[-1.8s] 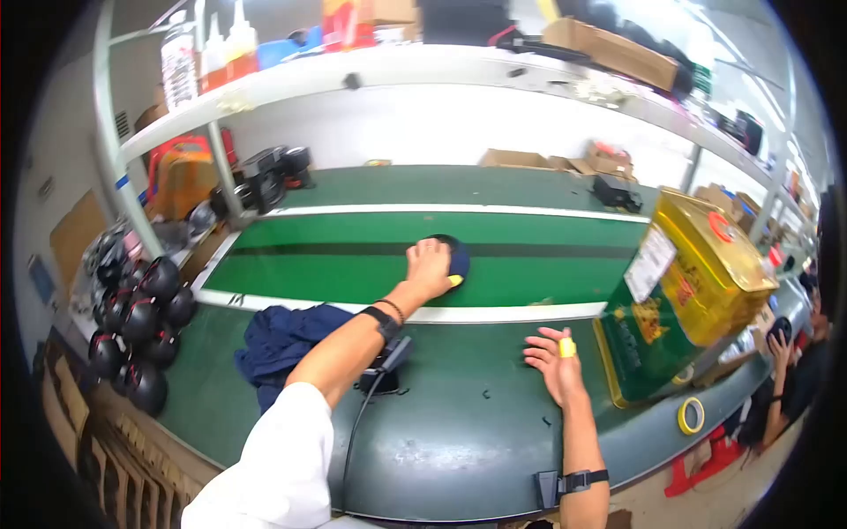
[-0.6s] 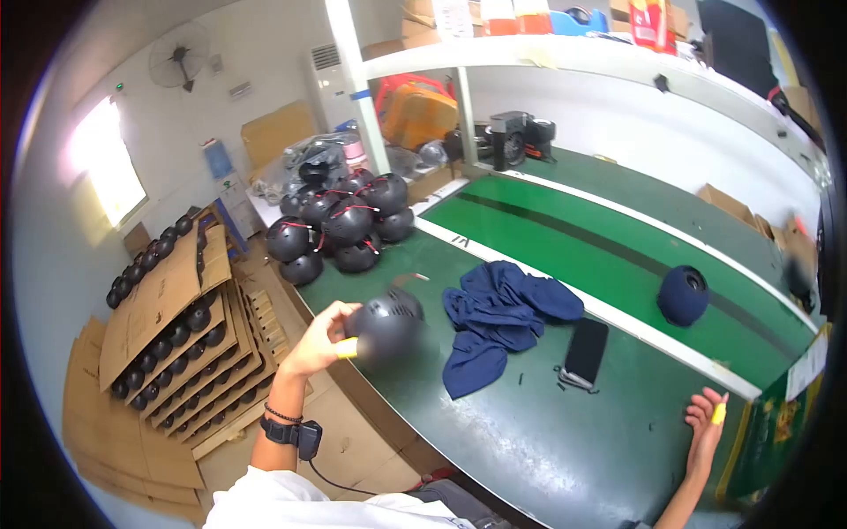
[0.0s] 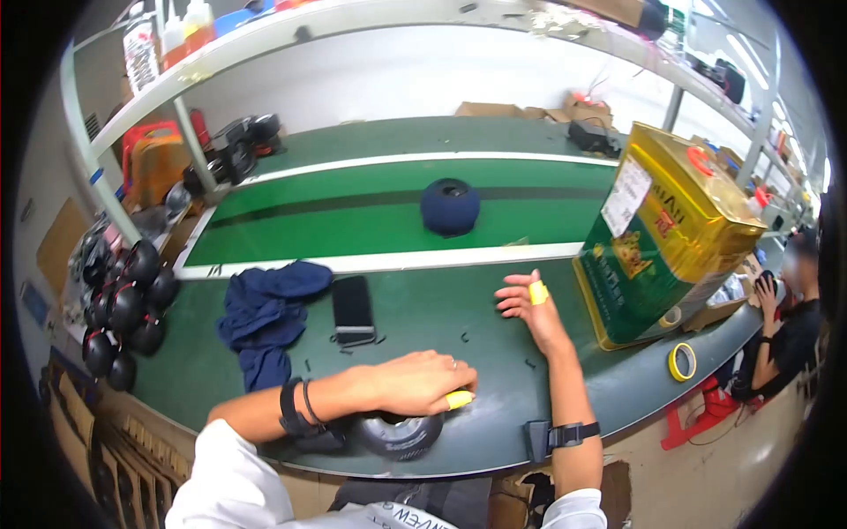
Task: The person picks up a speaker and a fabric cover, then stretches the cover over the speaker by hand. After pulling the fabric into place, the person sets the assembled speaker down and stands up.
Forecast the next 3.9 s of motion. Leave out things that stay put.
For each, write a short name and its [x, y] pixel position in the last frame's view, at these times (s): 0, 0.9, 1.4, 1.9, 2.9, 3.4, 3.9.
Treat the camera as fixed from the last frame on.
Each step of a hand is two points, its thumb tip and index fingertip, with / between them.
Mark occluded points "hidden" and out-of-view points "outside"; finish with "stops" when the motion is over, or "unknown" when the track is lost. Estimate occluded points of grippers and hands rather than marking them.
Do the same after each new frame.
navy fabric-covered round speaker: [450, 208] [468, 208] [458, 251] stops
left hand: [465, 401]/[463, 389] [491, 425]/[479, 398] [487, 418]/[481, 397] [487, 397]/[486, 388] [476, 392]/[484, 385] stops
right hand: [535, 270]/[506, 279] [458, 234]/[475, 194] [450, 285]/[468, 238] [508, 261]/[506, 261] [505, 263]/[509, 256] [504, 254]/[507, 261] [503, 255]/[505, 261]

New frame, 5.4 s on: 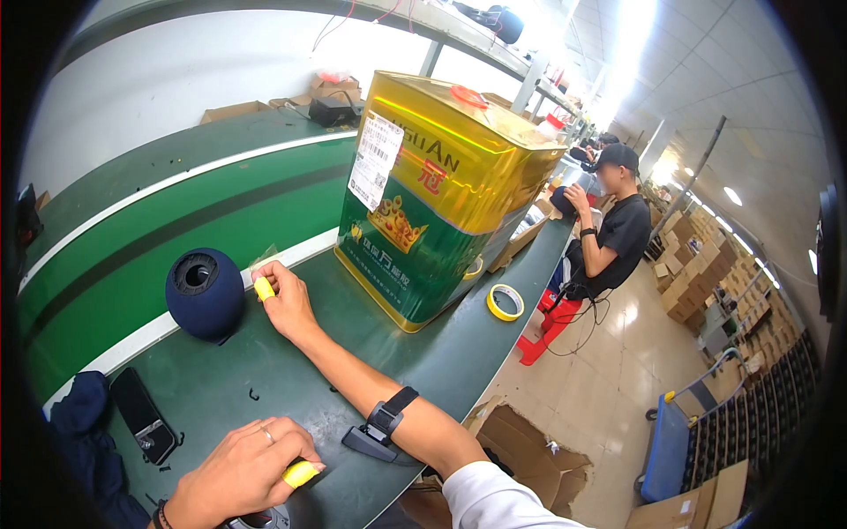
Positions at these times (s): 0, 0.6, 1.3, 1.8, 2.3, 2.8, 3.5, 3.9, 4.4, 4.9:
left hand: [310, 474]/[313, 462] [309, 470]/[309, 464] [299, 468]/[300, 463] [292, 470]/[302, 463] [312, 466]/[299, 462] [312, 471]/[302, 467] [295, 470]/[302, 463] [304, 469]/[304, 457] [320, 466]/[303, 456] [317, 462]/[297, 455]
right hand: [257, 277]/[258, 278] [255, 273]/[260, 287] [256, 266]/[264, 303] [254, 268]/[265, 305] [252, 269]/[258, 306] [260, 262]/[261, 312] [254, 270]/[259, 313] [256, 266]/[258, 313] [231, 301]/[254, 316] [230, 299]/[258, 312]

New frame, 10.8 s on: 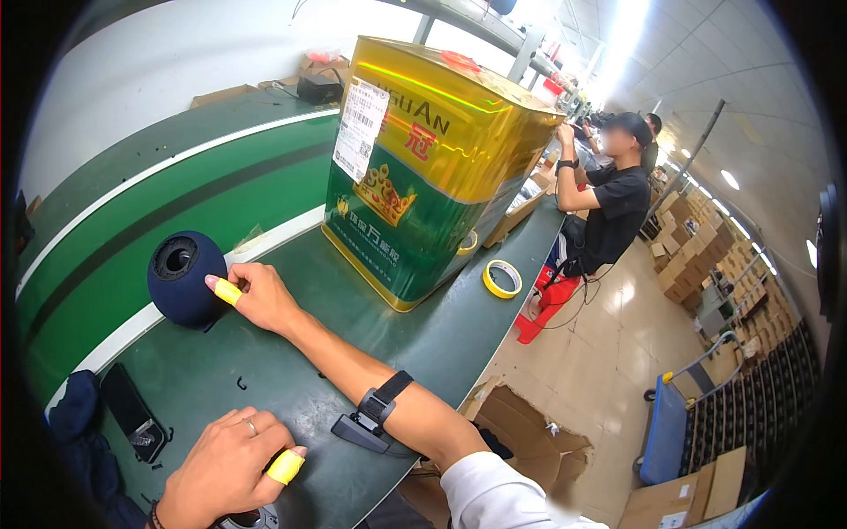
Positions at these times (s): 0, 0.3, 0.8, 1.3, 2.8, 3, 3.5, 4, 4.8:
right hand: [209, 278]/[242, 296] [209, 278]/[242, 296] [209, 278]/[242, 296] [210, 279]/[239, 295] [210, 279]/[240, 296] [209, 279]/[240, 296] [208, 280]/[235, 296] [213, 280]/[240, 296] [246, 251]/[259, 247]

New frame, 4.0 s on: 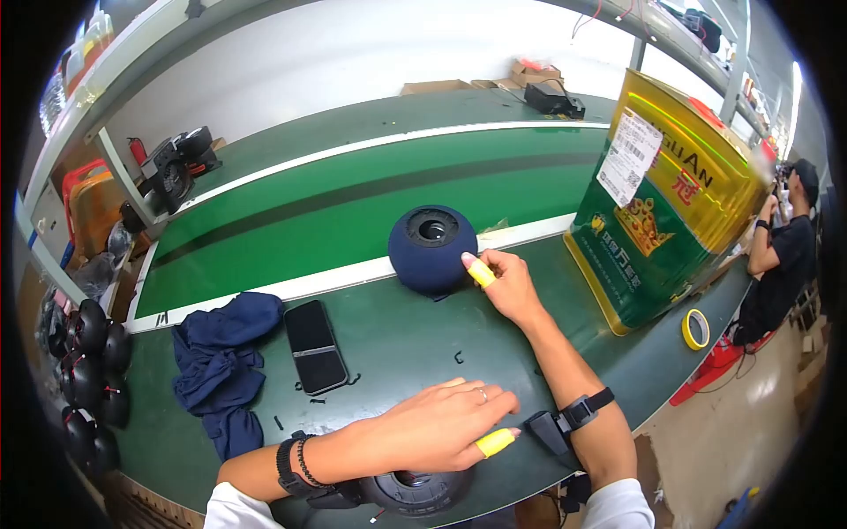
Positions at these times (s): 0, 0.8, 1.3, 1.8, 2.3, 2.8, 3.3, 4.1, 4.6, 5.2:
right hand: [462, 258]/[481, 279] [497, 240]/[510, 239] [503, 233]/[508, 222] [513, 234]/[509, 227] [540, 220]/[543, 222] [523, 240]/[542, 217] [524, 231]/[525, 223] [475, 206]/[487, 167] [407, 275]/[405, 234] unknown

